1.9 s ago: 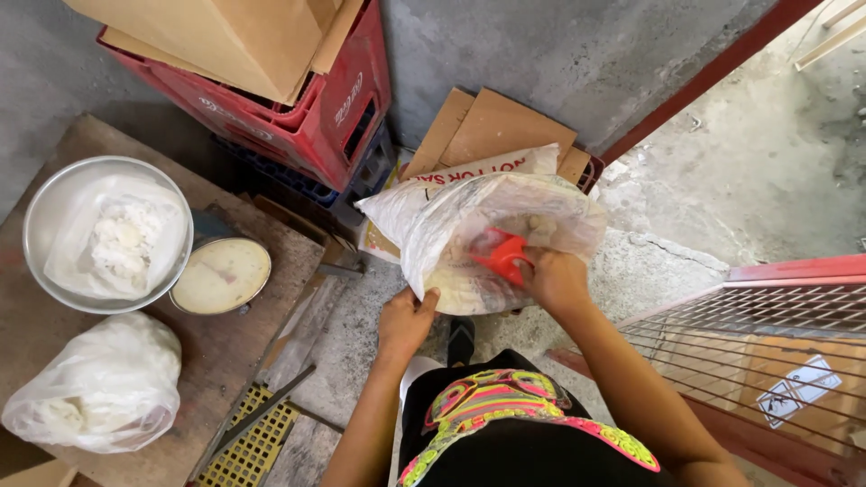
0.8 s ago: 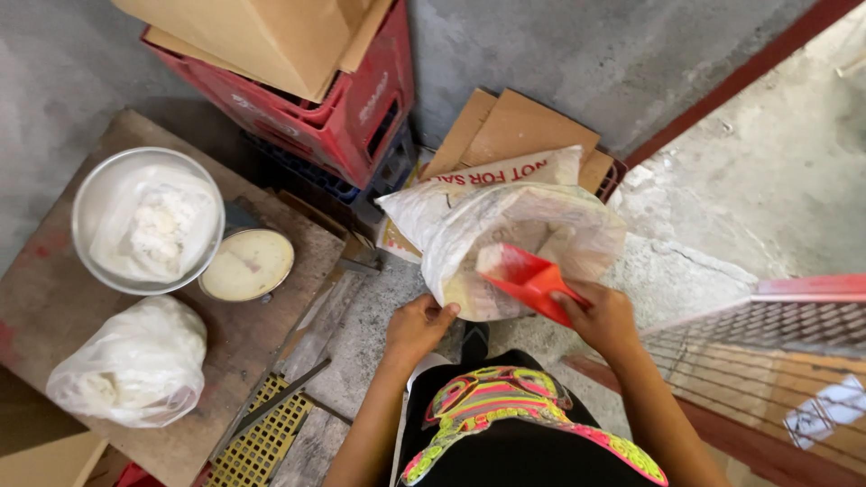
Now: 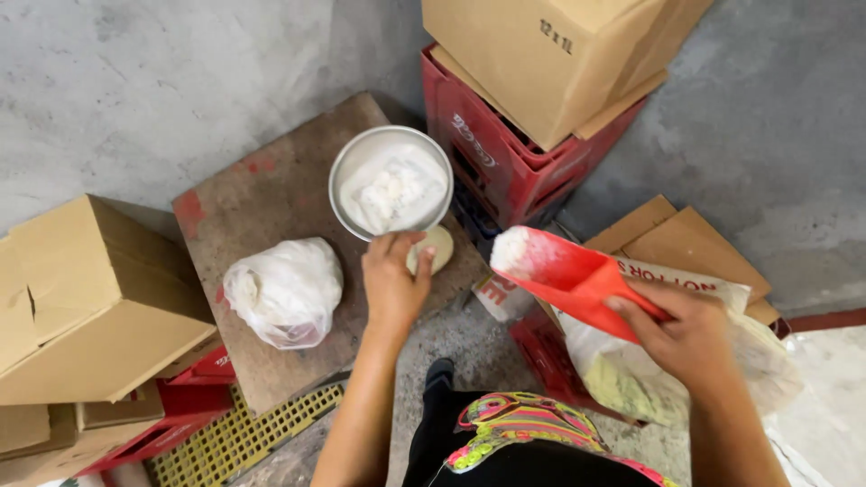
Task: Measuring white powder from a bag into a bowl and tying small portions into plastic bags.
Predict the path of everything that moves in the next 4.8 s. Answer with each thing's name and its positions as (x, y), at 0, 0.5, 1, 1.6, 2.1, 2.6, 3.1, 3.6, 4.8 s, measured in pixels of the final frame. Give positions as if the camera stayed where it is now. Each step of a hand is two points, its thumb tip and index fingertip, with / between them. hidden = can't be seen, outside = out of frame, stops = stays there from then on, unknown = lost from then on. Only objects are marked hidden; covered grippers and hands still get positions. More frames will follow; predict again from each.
red plastic scoop: (571, 279) (435, 206) (484, 243) (716, 365) (764, 387) (688, 336) (714, 335) (731, 339) (718, 352)
white woven sack with red lettering: (663, 345) (663, 345) (663, 345) (663, 345) (711, 305) (703, 298) (716, 301) (714, 302) (708, 306)
left hand: (432, 251)/(423, 238) (388, 257)/(379, 239) (418, 269)/(412, 254) (599, 343)/(597, 326) (639, 325)/(630, 295) (640, 310)/(625, 310) (649, 311)/(632, 313) stops
right hand: (618, 305)/(628, 282) (449, 231)/(450, 204) (511, 266)/(526, 252) (755, 403)/(767, 395) (800, 414)/(811, 408) (705, 343)/(713, 351) (729, 346)/(737, 351) (749, 355)/(755, 356) (737, 364)/(745, 367)

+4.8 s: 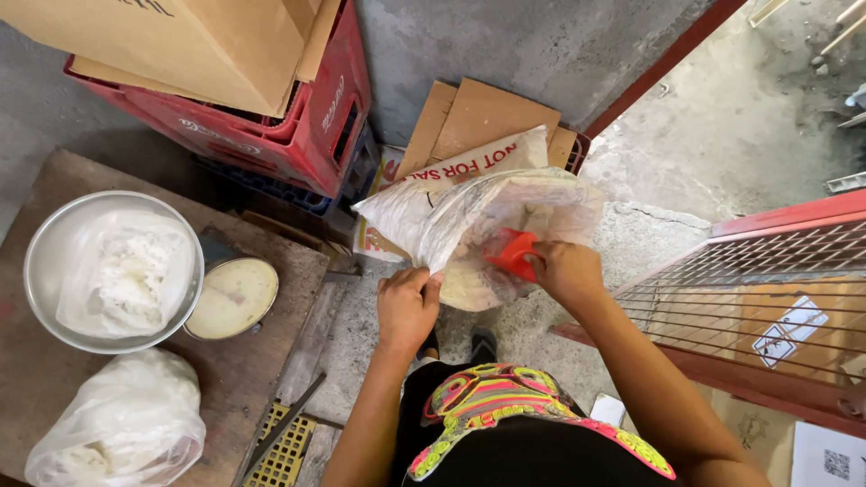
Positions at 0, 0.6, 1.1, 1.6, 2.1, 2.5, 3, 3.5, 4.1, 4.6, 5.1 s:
red plastic scoop: (513, 254) (485, 243) (504, 259) (527, 278) (458, 311) (194, 372) (104, 360) (269, 355) (568, 285) (533, 255) (486, 240)
white woven sack with red lettering: (484, 221) (483, 216) (477, 221) (491, 242) (491, 242) (491, 242) (491, 242) (491, 242) (482, 228) (480, 217) (485, 214)
left hand: (439, 276)/(430, 285) (441, 276)/(433, 282) (437, 273)/(424, 288) (436, 295)/(426, 310) (354, 350)/(344, 358) (131, 439)/(113, 437) (128, 423)/(106, 407) (200, 417)/(187, 406) (440, 296)/(417, 274) (447, 260)/(410, 228) (448, 252)/(417, 221)
right hand: (529, 257)/(537, 252) (497, 249)/(505, 242) (521, 266)/(530, 252) (566, 291)/(566, 272) (503, 314)/(502, 287) (238, 369)/(233, 336) (131, 372)/(118, 351) (312, 355)/(316, 330) (611, 295)/(614, 284) (551, 260)/(556, 250) (502, 246)/(508, 236)

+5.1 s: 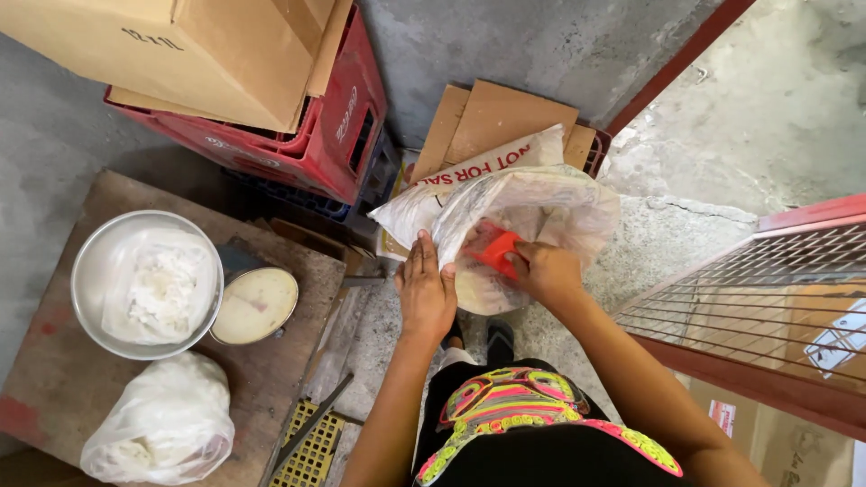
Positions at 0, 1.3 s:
right hand: (510, 258)/(517, 247) (516, 266)/(528, 263)

